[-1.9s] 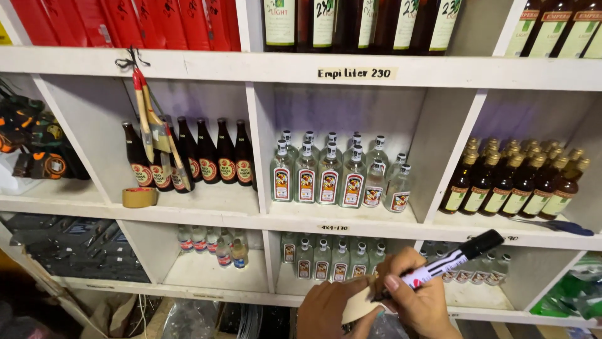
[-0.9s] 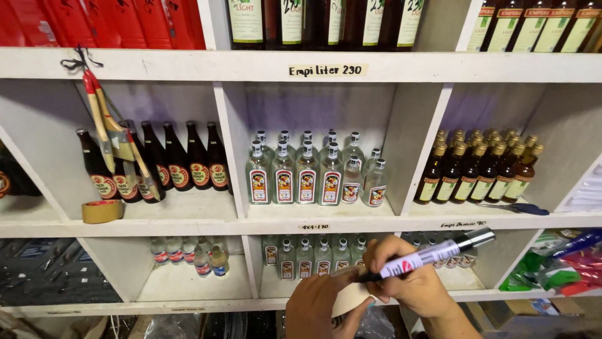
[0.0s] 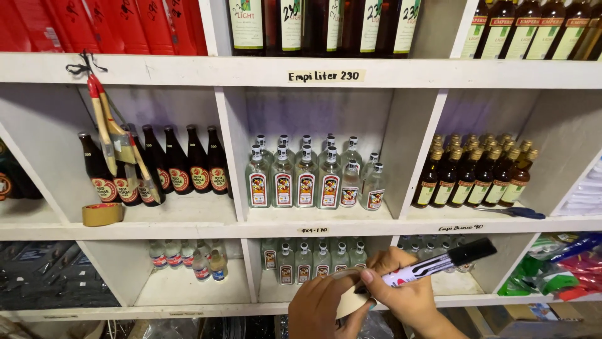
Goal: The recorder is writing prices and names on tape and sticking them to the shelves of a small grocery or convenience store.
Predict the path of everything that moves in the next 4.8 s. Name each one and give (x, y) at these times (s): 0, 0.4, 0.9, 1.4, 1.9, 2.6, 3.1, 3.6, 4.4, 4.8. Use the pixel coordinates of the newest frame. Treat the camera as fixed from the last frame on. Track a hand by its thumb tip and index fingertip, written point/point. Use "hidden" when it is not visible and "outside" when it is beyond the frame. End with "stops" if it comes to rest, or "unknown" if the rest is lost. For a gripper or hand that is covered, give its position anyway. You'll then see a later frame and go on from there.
black permanent marker: (426, 266) (430, 276) (428, 268) (443, 276) (436, 269) (430, 276) (430, 281) (436, 273) (431, 278) (429, 279)
right hand: (365, 275)/(383, 281) (367, 285)/(388, 290) (382, 288)/(377, 274) (397, 284)/(382, 287) (400, 310)/(378, 284) (370, 278)/(384, 284) (369, 284)/(383, 291) (380, 279)/(391, 283) (373, 287)/(394, 294) (375, 287)/(391, 292)

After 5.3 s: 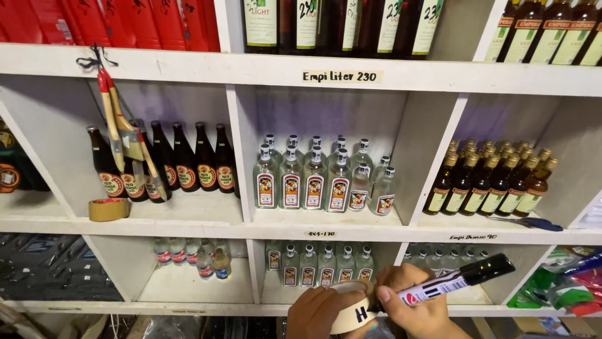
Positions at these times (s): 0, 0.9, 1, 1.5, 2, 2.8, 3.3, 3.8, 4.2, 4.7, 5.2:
black permanent marker: (442, 285) (441, 290) (445, 288) (448, 291) (448, 302) (448, 292) (454, 289) (456, 295) (453, 291) (443, 281) (449, 288)
left hand: (374, 324)/(359, 295) (371, 322)/(357, 295) (372, 324)/(358, 296) (366, 326)/(355, 301) (353, 321)/(354, 300) (349, 320)/(353, 300) (348, 318)/(349, 300) (347, 318)/(350, 302) (348, 317)/(350, 303) (346, 316)/(348, 301) (341, 313)/(335, 305)
right hand: (382, 292)/(400, 299) (381, 297)/(403, 304) (388, 296)/(405, 302) (384, 292)/(399, 297) (379, 304)/(397, 305) (386, 292)/(399, 298) (396, 291)/(409, 297) (389, 295)/(402, 301) (388, 292)/(403, 299) (385, 288)/(398, 297) (390, 290)/(404, 298)

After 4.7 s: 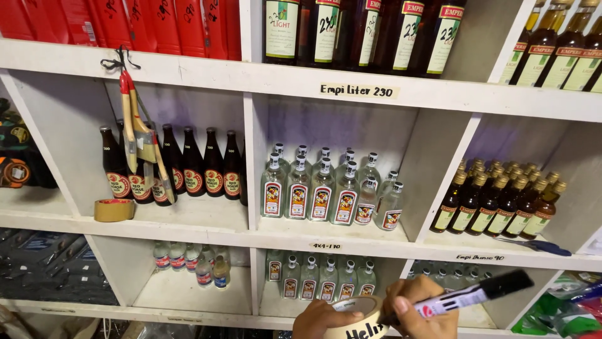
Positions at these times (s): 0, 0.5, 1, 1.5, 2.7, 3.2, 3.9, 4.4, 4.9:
black permanent marker: (457, 300) (463, 308) (459, 314) (467, 320) (464, 304) (461, 309) (463, 310) (469, 316) (465, 317)
left hand: (353, 331)/(355, 316) (347, 328)/(341, 319) (346, 329)/(341, 320) (347, 326)/(341, 319) (333, 331)/(334, 322) (333, 331)/(335, 324) (331, 325)/(332, 323) (322, 329)/(329, 321) (322, 328)/(328, 325)

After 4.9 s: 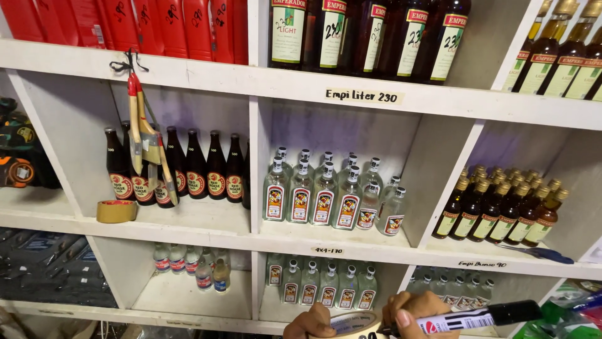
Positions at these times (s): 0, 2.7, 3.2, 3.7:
cream masking tape roll: (350, 327) (338, 297) hidden hidden
black permanent marker: (463, 320) outside (404, 309) (447, 303)
left hand: (321, 331)/(327, 328) (319, 314)/(325, 313) unknown
right hand: (400, 314)/(414, 323) outside/(395, 335) (412, 308)/(408, 305) (432, 301)/(428, 298)

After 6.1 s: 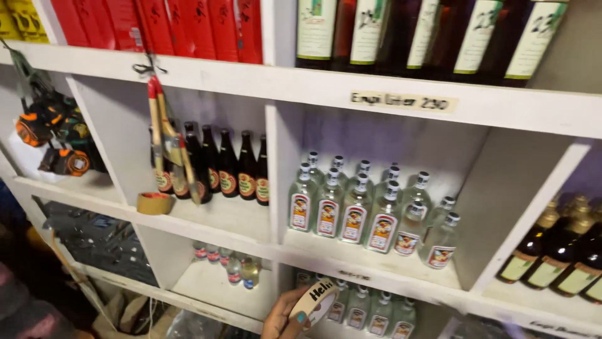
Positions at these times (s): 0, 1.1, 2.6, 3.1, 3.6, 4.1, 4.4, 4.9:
cream masking tape roll: (315, 303) (241, 238) (201, 217) (203, 223) (205, 226) (197, 220) (205, 227) (203, 227)
left hand: (302, 313)/(305, 288) (236, 248)/(238, 231) (211, 243)/(209, 218) (212, 249)/(211, 225) (216, 253)/(213, 229) (208, 239)/(203, 215) (215, 247)/(213, 223) (205, 242)/(207, 220)
right hand: outside/(484, 328) (272, 227)/(279, 218) (215, 229)/(214, 220) (201, 223)/(201, 214) (201, 227)/(197, 214) (197, 220)/(196, 208) (196, 227)/(195, 209) (209, 221)/(212, 215)

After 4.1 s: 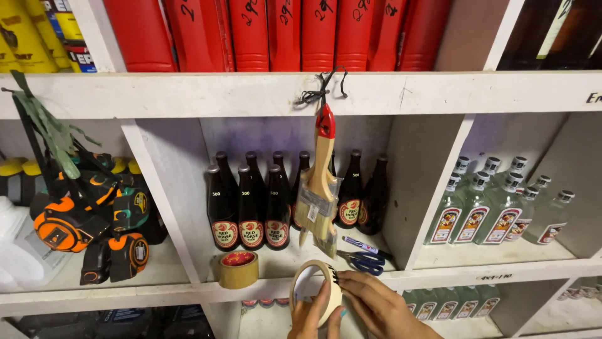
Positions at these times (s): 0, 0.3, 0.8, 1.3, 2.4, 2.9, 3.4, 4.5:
cream masking tape roll: (315, 294) (315, 295) (331, 300) (343, 298) (434, 243) (438, 212) (364, 199) (278, 117)
left hand: (340, 311)/(327, 285) (342, 315)/(328, 287) (342, 317)/(335, 289) (316, 308)/(311, 288) (376, 221)/(377, 218) (314, 215)/(317, 210) (220, 192)/(224, 185) (197, 110)/(184, 104)
right hand: (350, 298)/(344, 284) (354, 308)/(344, 286) (363, 293)/(360, 284) (370, 317)/(357, 295) (459, 283)/(443, 246) (465, 260)/(461, 222) (387, 241)/(371, 194) (255, 148)/(236, 106)

